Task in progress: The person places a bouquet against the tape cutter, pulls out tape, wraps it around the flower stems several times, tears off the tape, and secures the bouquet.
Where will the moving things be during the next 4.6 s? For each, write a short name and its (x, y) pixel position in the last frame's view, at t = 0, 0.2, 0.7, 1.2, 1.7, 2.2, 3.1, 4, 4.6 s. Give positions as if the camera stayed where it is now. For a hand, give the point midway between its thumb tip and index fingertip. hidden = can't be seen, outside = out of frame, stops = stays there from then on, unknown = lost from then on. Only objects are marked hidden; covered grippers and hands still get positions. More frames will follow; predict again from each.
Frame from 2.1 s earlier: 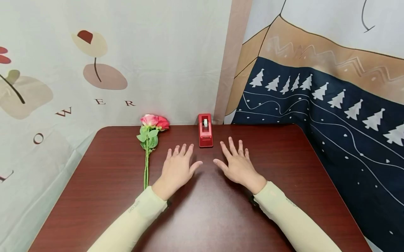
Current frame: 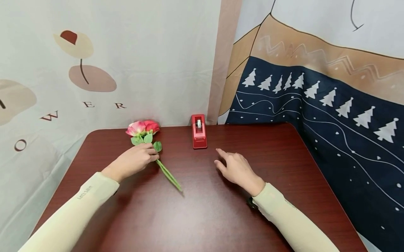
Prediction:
bouquet of red and pink roses: (146, 141) (146, 143) (159, 151) (166, 155) (170, 155) (162, 149) stops
left hand: (148, 158) (156, 158) (182, 158) (191, 158) (192, 158) (185, 142) stops
right hand: (210, 156) (212, 154) (214, 148) (211, 148) (208, 146) (205, 137) (196, 135) (194, 133) (194, 139)

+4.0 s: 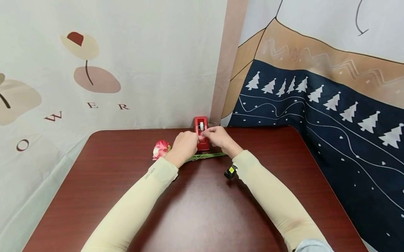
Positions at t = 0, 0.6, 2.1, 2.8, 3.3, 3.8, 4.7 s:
left hand: (189, 145) (189, 146) (191, 144) (189, 150) (191, 160) stops
right hand: (197, 135) (197, 141) (199, 155) (200, 161) (199, 162) (200, 160) (201, 163)

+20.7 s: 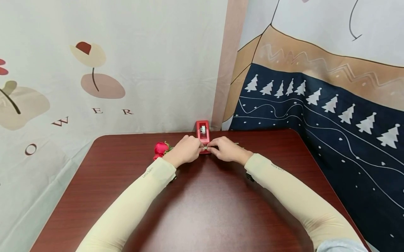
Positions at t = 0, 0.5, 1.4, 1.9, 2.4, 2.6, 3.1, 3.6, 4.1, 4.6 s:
bouquet of red and pink roses: (169, 150) (168, 151) (165, 157) (167, 155) (168, 157) (168, 157) (170, 153) stops
left hand: (197, 151) (197, 153) (200, 164) (197, 163) (198, 163) (198, 163) (198, 162) (198, 161) (196, 161) (195, 159)
right hand: (202, 149) (202, 151) (204, 163) (204, 162) stops

